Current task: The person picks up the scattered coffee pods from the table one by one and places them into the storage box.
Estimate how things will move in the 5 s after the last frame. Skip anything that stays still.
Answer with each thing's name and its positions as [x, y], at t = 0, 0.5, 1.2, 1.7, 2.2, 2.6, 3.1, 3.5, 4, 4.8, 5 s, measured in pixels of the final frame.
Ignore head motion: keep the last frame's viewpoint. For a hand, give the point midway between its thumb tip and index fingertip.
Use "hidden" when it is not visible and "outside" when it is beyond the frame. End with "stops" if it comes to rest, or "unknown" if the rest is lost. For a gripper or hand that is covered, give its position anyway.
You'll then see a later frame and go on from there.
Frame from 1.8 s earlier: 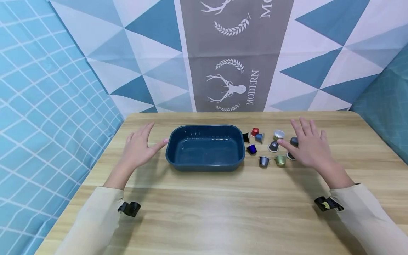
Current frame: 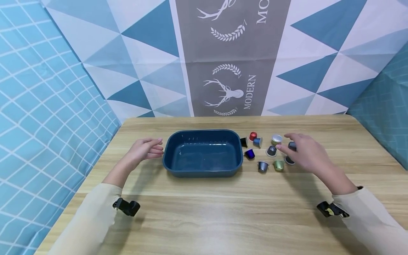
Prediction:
metallic grey-blue coffee pod: [263, 167] [263, 167] [263, 167] [263, 167] [263, 167] [262, 167] [263, 168] [261, 163] [260, 153] [250, 145] [246, 142]
left hand: [157, 141] [157, 143] [161, 145] [162, 146] stops
right hand: [279, 141] [269, 146] [260, 160] [257, 166] [255, 169] [256, 174] [257, 174] [256, 168] [254, 158] [244, 149] [241, 148]

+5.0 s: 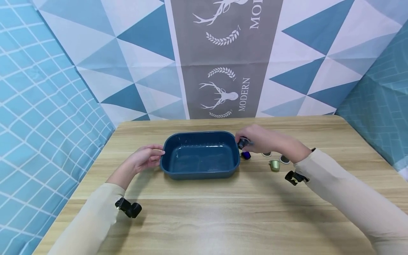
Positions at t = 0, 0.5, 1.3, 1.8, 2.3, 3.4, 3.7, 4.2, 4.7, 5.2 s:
metallic grey-blue coffee pod: [243, 143] [235, 141] [221, 134] [208, 135] [193, 137] [182, 148] stops
right hand: [238, 149] [229, 146] [215, 140] [203, 141] [188, 143] [178, 151] [176, 152] [174, 155] [174, 152] [181, 146]

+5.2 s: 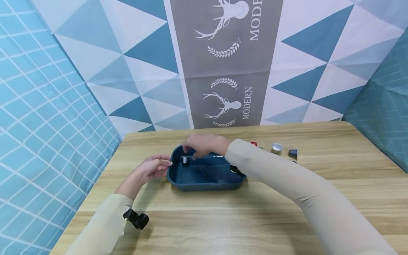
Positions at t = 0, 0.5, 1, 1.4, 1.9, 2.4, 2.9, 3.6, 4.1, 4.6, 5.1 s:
metallic green coffee pod: [280, 176] [280, 176] [280, 176] [280, 176] [280, 176] [280, 176] [280, 175] [281, 174] [280, 174] [273, 171] [270, 167]
right hand: [185, 157] [196, 153] [211, 156] [221, 158] [237, 160] [252, 166] [265, 171] [276, 179] [275, 181] [268, 176] [265, 171]

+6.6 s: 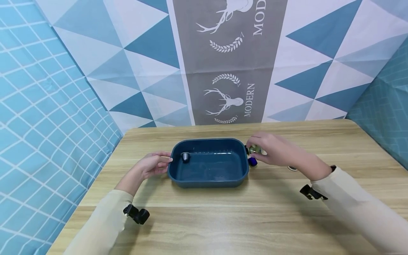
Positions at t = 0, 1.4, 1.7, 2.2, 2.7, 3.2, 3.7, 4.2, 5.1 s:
metallic green coffee pod: [255, 149] [236, 142] [229, 141] [219, 142] [207, 144] [198, 148] [196, 153] [194, 155] [194, 158]
right hand: [247, 154] [229, 149] [223, 148] [213, 148] [203, 148] [194, 152] [192, 155] [190, 158] [186, 159]

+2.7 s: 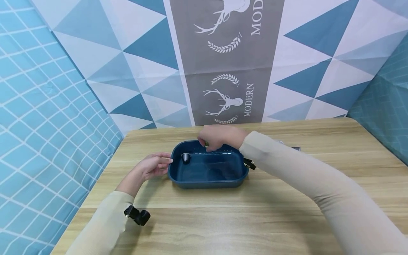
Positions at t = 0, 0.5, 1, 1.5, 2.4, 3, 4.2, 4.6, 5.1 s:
metallic green coffee pod: [207, 145] [198, 149] [196, 153] stops
right hand: [203, 149] [194, 153] [192, 156] [190, 158] [187, 160] [190, 158] [215, 150] [221, 150] [234, 147]

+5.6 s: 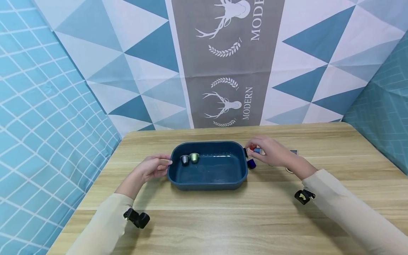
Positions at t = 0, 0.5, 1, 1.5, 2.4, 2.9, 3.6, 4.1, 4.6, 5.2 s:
deep cobalt blue coffee pod: [251, 164] [251, 164] [252, 164] [254, 165] [257, 164] [256, 162] [256, 159] [254, 155] [250, 152] [245, 150]
right hand: [244, 152] [247, 163] [246, 168] [248, 168] [251, 169] [250, 166] [250, 161] [249, 158] [244, 155] [239, 153]

